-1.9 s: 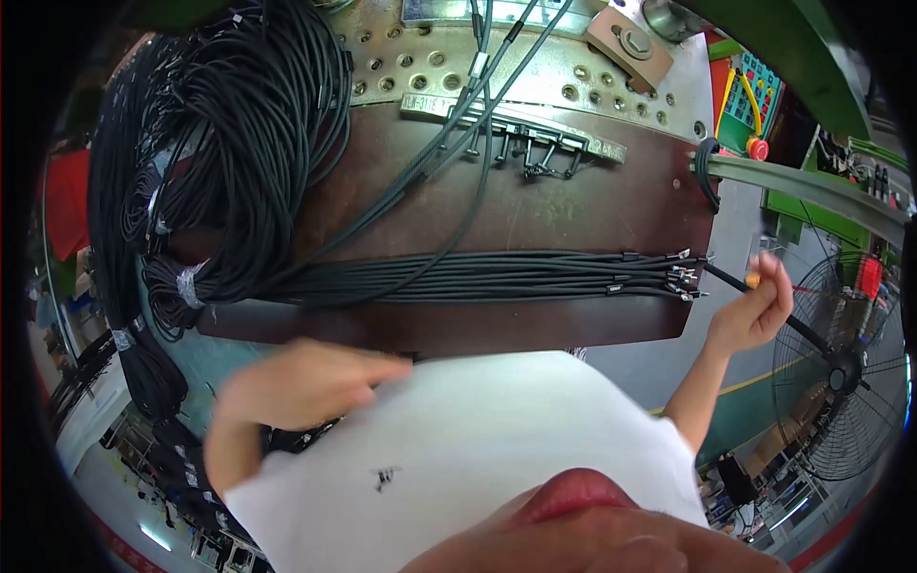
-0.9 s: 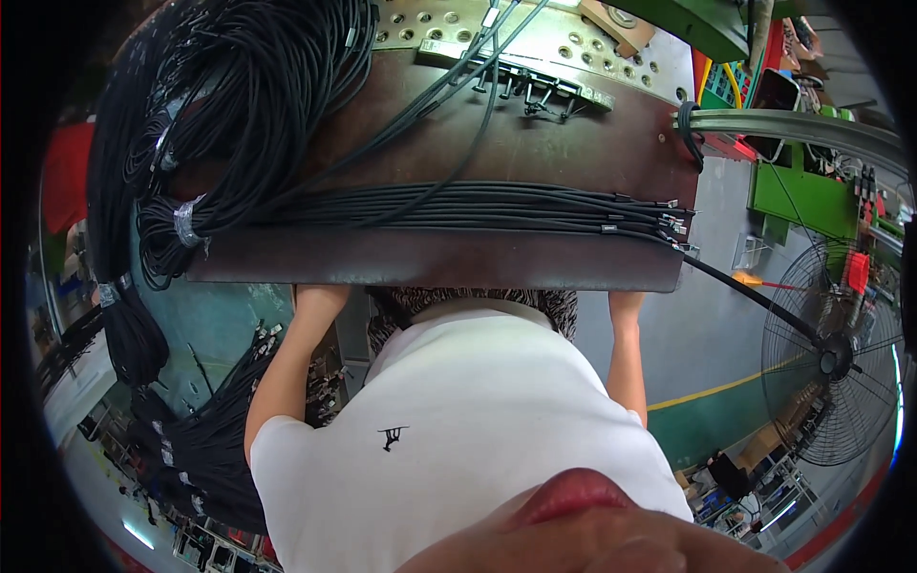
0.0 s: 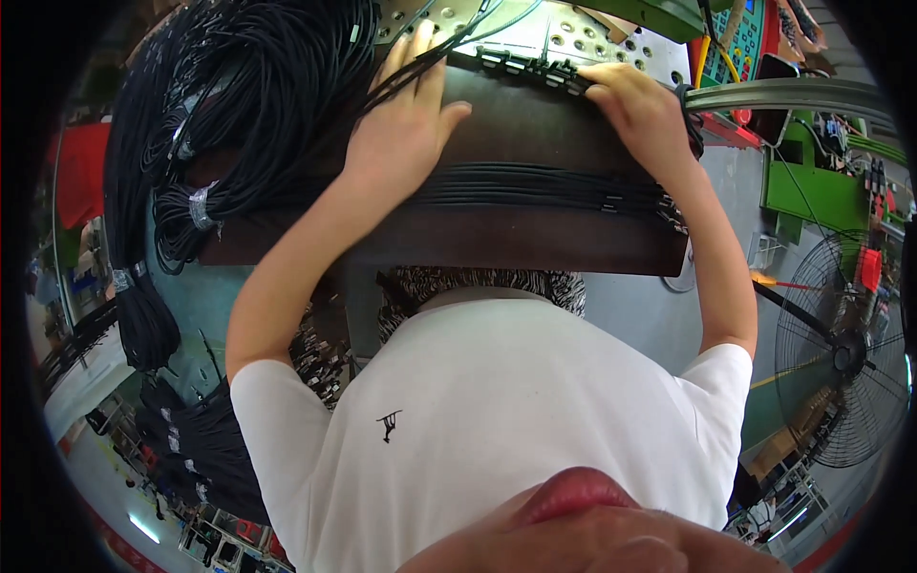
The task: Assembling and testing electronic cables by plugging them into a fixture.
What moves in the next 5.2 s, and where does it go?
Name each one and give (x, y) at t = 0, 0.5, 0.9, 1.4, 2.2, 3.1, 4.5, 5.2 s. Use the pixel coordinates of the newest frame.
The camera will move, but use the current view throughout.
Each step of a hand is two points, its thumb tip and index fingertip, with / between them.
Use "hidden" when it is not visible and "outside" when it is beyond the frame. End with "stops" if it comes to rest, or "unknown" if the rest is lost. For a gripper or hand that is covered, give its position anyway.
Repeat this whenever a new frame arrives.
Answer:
slotted metal fixture bar: (523, 67) (550, 97) (550, 97) (550, 97) (550, 97) (549, 129) stops
bunch of black cables: hidden hidden (531, 162) (672, 181) (484, 177) (493, 186) (501, 197) (536, 205)
black plastic molding runner: (537, 70) (729, 198) hidden hidden hidden hidden hidden hidden
left hand: (464, 110)/(443, 53) (466, 224)/(478, 158) (459, 153)/(454, 140) (665, 199)/(652, 211) (507, 174)/(528, 190) (504, 173)/(526, 191) (500, 137)/(536, 147) (545, 166)/(563, 214)
right hand: (581, 98)/(588, 71) (761, 212)/(753, 200) (593, 241)/(593, 218) (634, 237)/(625, 206) (543, 106)/(510, 118) (550, 138)/(561, 122) (572, 129)/(575, 120) (586, 137)/(587, 123)

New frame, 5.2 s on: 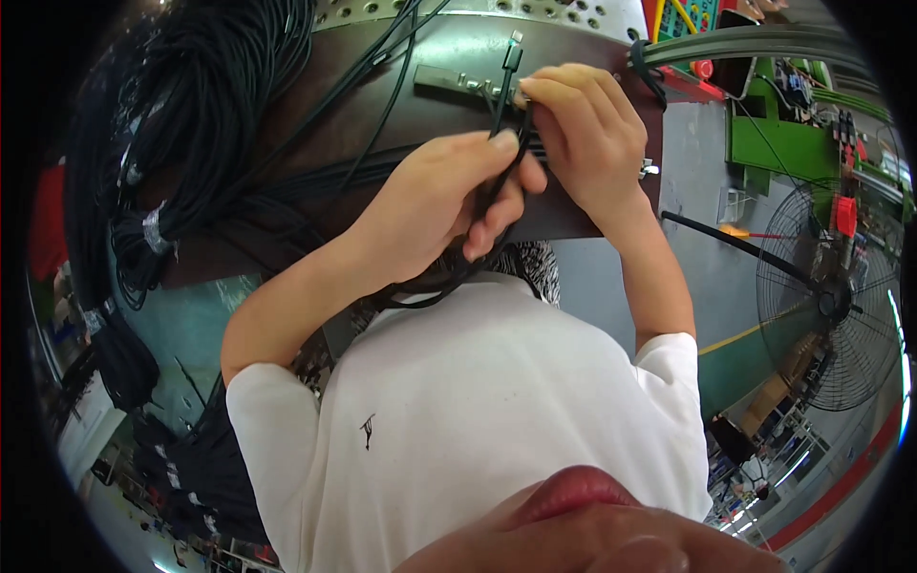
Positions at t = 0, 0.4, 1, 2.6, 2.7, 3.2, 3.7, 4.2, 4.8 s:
slotted metal fixture bar: hidden hidden hidden outside outside (478, 38) stops
bunch of black cables: (370, 69) (370, 69) (370, 69) (413, 70) hidden hidden hidden hidden hidden
bunch of black cables: (499, 179) (505, 180) (551, 191) (530, 185) (530, 185) (498, 182) (415, 28) (449, 40) (454, 41)
left hand: (505, 137)/(528, 186) (491, 204)/(508, 253) (567, 194)/(566, 251) (418, 41)/(427, 79) (263, 65)/(266, 102) (456, 131)/(467, 157) outside outside outside
right hand: (546, 105)/(546, 89) (551, 114)/(552, 105) (606, 111)/(607, 98) outside outside/(525, 6) (509, 108)/(504, 79) outside outside outside

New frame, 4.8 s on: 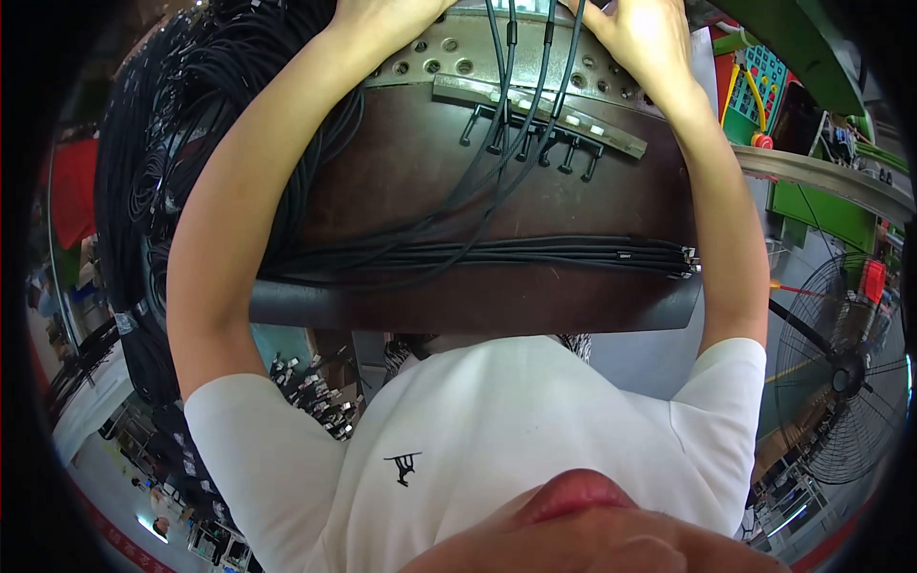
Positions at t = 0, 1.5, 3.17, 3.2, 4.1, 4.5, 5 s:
slotted metal fixture bar: (542, 112) (542, 112) (542, 112) (542, 112) (557, 136) (545, 209) (542, 210)
bunch of black cables: (516, 122) (485, 164) stops
bunch of black cables: hidden hidden (645, 262) (640, 258) (510, 234) (524, 266) (505, 271)
left hand: outside (356, 286)/(354, 275) (656, 297)/(654, 293) (649, 294)/(648, 289) (518, 250)/(540, 261) (514, 264)/(541, 277) (485, 261)/(524, 271)
right hand: outside (624, 285)/(629, 273) (709, 270)/(690, 244) (698, 263)/(673, 237) (583, 154)/(597, 130) (567, 207)/(563, 202) (551, 204)/(546, 197)

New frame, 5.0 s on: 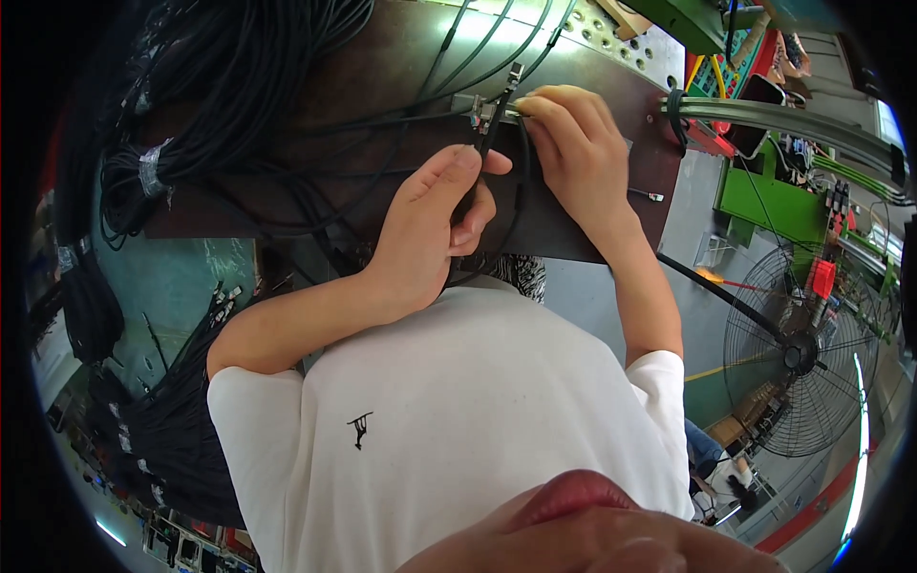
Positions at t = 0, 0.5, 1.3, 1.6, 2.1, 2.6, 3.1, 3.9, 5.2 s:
slotted metal fixture bar: hidden hidden hidden hidden hidden hidden hidden outside (537, 25)
bunch of black cables: (480, 60) (480, 60) (480, 60) (480, 60) (480, 60) (480, 60) (521, 36) (449, 46) hidden
bunch of black cables: (480, 186) (492, 199) (507, 201) (513, 208) (527, 207) (536, 198) (539, 197) (539, 197) (464, 29)
left hand: (472, 152)/(507, 171) (480, 141)/(506, 165) (510, 153)/(532, 197) (502, 140)/(531, 154) (552, 165)/(573, 214) (534, 122)/(546, 113) outside outside/(462, 18) outside
right hand: (533, 122)/(533, 106) (550, 137)/(548, 121) (566, 150)/(552, 124) (597, 146)/(599, 130) (565, 139)/(587, 133) (595, 143)/(599, 134) (622, 63)/(616, 40) outside outside

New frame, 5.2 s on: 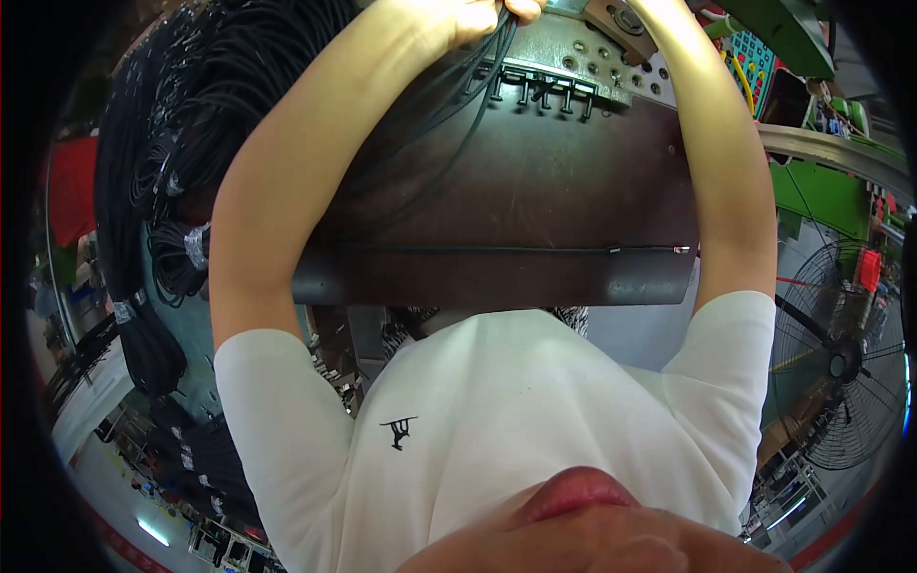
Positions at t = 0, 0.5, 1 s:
bunch of black cables: (473, 74) (477, 95) (496, 92)

